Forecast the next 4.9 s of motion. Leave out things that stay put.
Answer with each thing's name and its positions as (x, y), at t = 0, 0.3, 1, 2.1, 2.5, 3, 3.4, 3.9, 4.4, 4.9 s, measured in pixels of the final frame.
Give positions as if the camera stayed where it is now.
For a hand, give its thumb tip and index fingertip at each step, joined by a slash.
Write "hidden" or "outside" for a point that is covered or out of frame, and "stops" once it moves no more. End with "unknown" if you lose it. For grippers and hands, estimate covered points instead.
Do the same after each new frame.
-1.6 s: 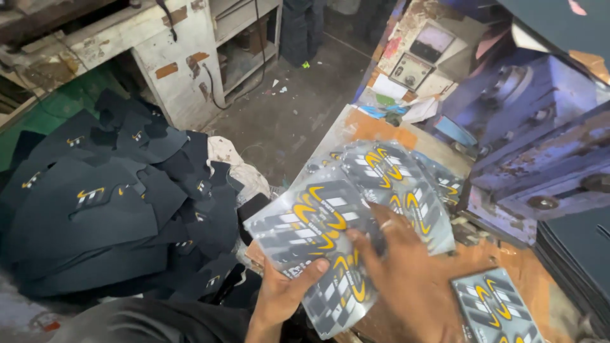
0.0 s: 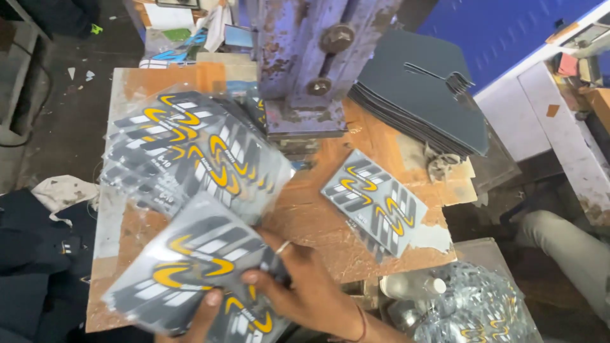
stack of grey and yellow printed transfer sheets: (205, 281) (341, 249) (373, 213) (392, 211) (386, 210) (396, 197) stops
left hand: (214, 294)/(195, 261) (315, 322)/(301, 280) (377, 253)/(345, 214) (391, 217)/(369, 179) (366, 218)/(349, 198) (350, 271)/(334, 229) (95, 113)/(32, 102) (111, 116)/(93, 105) (86, 100)/(94, 126) (97, 103)/(115, 132)
right hand: (245, 280)/(252, 235) (374, 244)/(378, 217) (377, 207)/(402, 191) (411, 229)/(421, 207) (393, 225)/(399, 211) (411, 198)/(418, 180) (278, 208)/(284, 174) (272, 185)/(273, 175) (259, 185)/(265, 174) (248, 184)/(258, 178)

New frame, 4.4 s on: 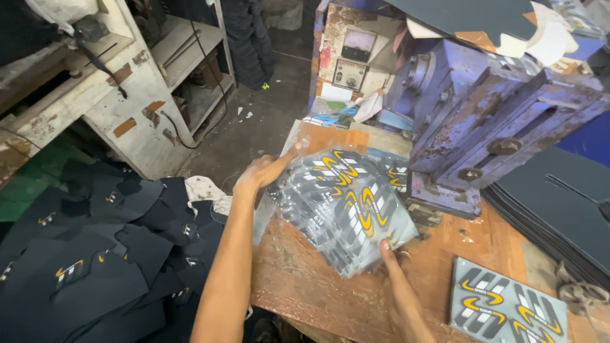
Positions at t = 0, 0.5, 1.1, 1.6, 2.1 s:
fanned pile of grey and yellow printed transfer sheets: (343, 210) (344, 208) (340, 206) (332, 203) (305, 198)
left hand: (296, 146)/(281, 161) (301, 150)/(289, 168) (280, 153)/(281, 157) (266, 206)/(253, 194) (260, 253)/(246, 244)
right hand: (387, 246)/(385, 239) (380, 242)/(379, 240) (373, 241)/(377, 237) (347, 250)/(352, 244) (314, 275)/(319, 255)

